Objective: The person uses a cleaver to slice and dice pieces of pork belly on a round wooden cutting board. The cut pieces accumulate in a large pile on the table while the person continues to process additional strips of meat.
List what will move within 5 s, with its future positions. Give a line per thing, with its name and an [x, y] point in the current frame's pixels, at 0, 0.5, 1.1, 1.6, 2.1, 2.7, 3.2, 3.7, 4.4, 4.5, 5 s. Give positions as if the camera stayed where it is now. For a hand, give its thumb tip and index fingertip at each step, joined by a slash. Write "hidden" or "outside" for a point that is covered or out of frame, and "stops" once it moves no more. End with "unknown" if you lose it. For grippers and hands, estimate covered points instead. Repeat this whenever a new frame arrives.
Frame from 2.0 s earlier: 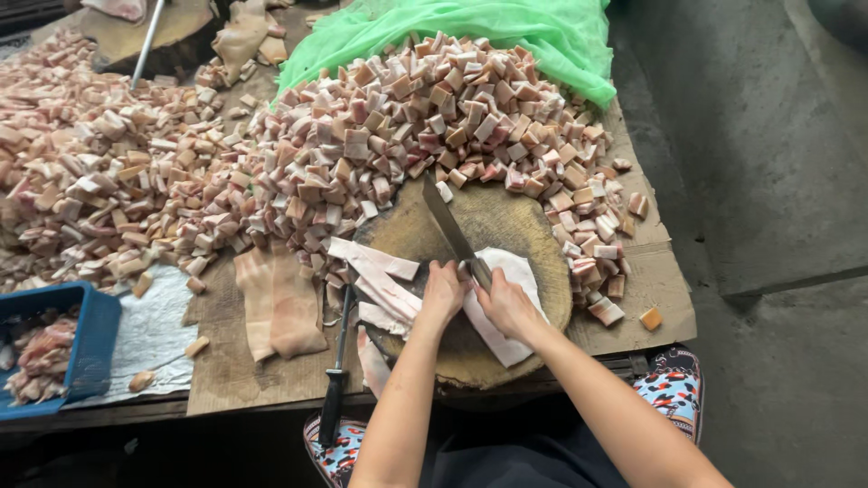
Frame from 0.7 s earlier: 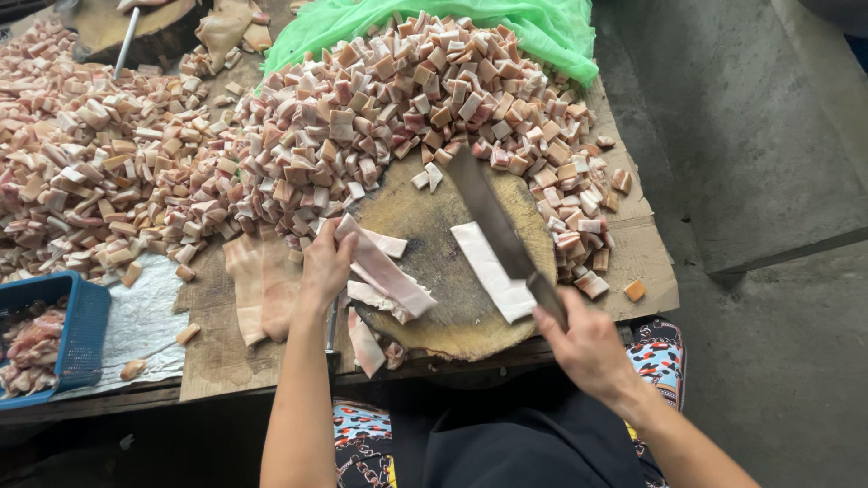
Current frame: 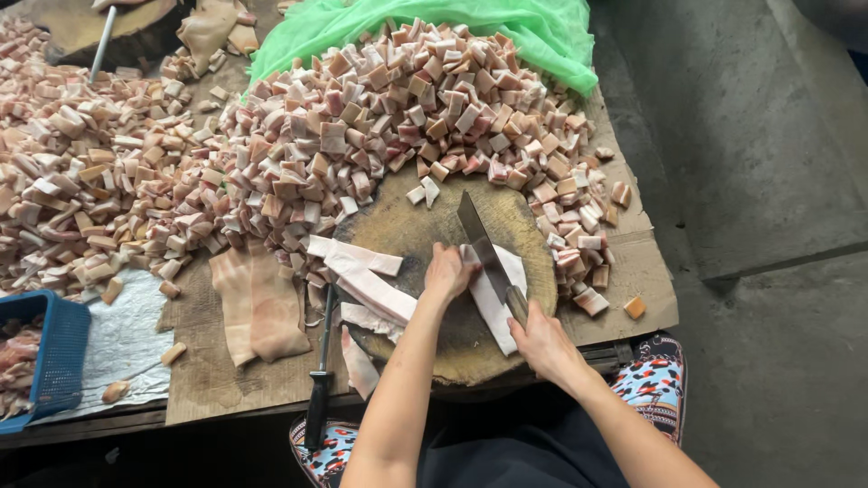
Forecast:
cleaver: [487, 255] [496, 243] [508, 306] [520, 302] [492, 300] [621, 167] [504, 295] [513, 257] [530, 272] [511, 264] [460, 228]
white pork belly slab: [498, 294] [507, 296] [507, 296] [507, 296] [507, 296] [507, 296] [497, 322] [502, 324] [493, 333] [493, 330] [484, 325]
long pork belly strip: hidden [491, 303] [496, 328] [491, 327] [490, 337] [370, 281] stops
left hand: [477, 266]/[459, 256] [466, 280]/[470, 268] [468, 324]/[474, 312] [462, 331]/[466, 317] [465, 341]/[468, 328] [330, 246]/[310, 224] [485, 288]/[464, 274] [494, 295]/[471, 258] [481, 300]/[463, 264] [481, 309]/[460, 274] [492, 322]/[463, 287]
right hand: [510, 320]/[528, 311] [526, 307]/[538, 311] [544, 381]/[562, 372] [554, 380]/[560, 377] [519, 362]/[537, 354] [589, 316]/[600, 313] [526, 364]/[543, 355] [536, 317]/[545, 320] [552, 349]/[560, 346] [536, 344]/[549, 337] [480, 287]/[500, 280]

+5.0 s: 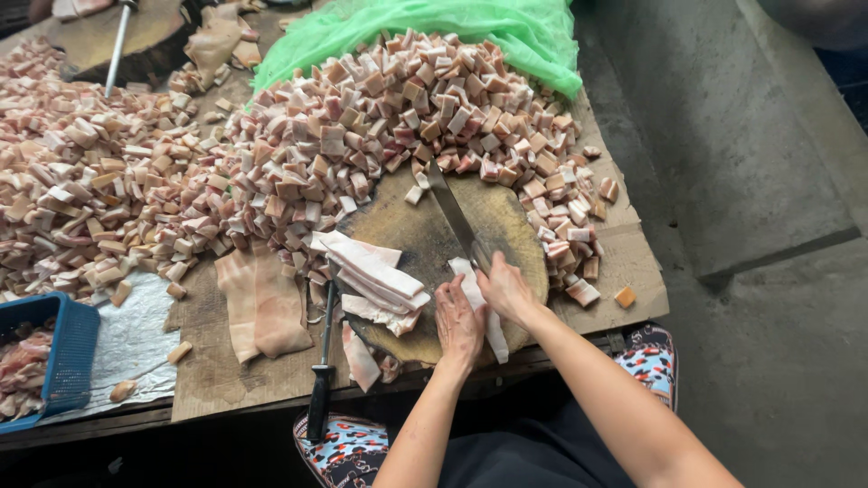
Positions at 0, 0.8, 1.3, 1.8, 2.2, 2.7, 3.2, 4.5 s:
cleaver: [456, 217] [552, 262] [535, 238] [515, 236] [493, 259] [548, 241] [560, 243] [560, 241]
white pork belly slab: [480, 306] [458, 297] stops
triangular pork offcut: [498, 274] [498, 273] [507, 268] [499, 277] [499, 276] [503, 263] hidden [469, 214]
handful of diced pork: hidden hidden hidden hidden hidden [517, 241] [508, 233] [326, 229]
left hand: [489, 307]/[460, 273] [478, 273]/[477, 255] [490, 287]/[487, 279] [487, 291]/[488, 286] [487, 288]/[483, 285] [495, 279]/[492, 253] [517, 252]/[514, 232] [335, 222]/[320, 217]
right hand: [477, 273]/[496, 267] [569, 333]/[578, 323] [566, 315]/[573, 299] [542, 297]/[554, 289] [519, 314]/[538, 305] [556, 305]/[569, 298] [558, 312]/[565, 316] [562, 315]/[571, 315]

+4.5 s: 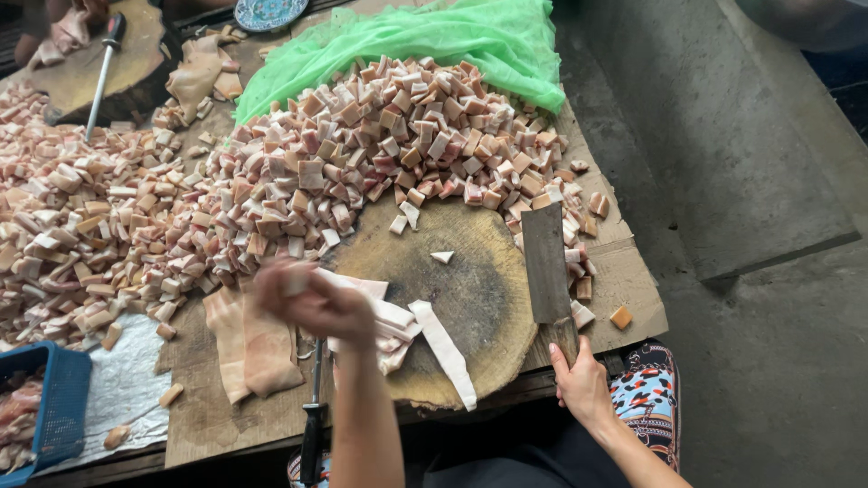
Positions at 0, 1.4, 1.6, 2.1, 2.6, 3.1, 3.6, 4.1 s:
cleaver: [547, 268] [541, 270] [531, 267] [537, 283] [482, 222] [487, 224] [478, 252] [468, 276]
white pork belly slab: [445, 352] [445, 352] [439, 365] [478, 337] [454, 344] stops
left hand: [302, 273]/[286, 269] [328, 286]/[328, 300] [459, 359]/[428, 361] [475, 347]/[467, 325] [424, 349]/[414, 333] [432, 350]/[425, 341] [434, 349]/[427, 342] [444, 347]/[435, 340]
right hand: [551, 346]/[561, 345] [554, 350]/[570, 336] [549, 342]/[570, 322] [553, 357]/[565, 349] [525, 329]/[538, 325] [530, 328]/[542, 326] [524, 337]/[538, 338] [511, 347]/[529, 340]

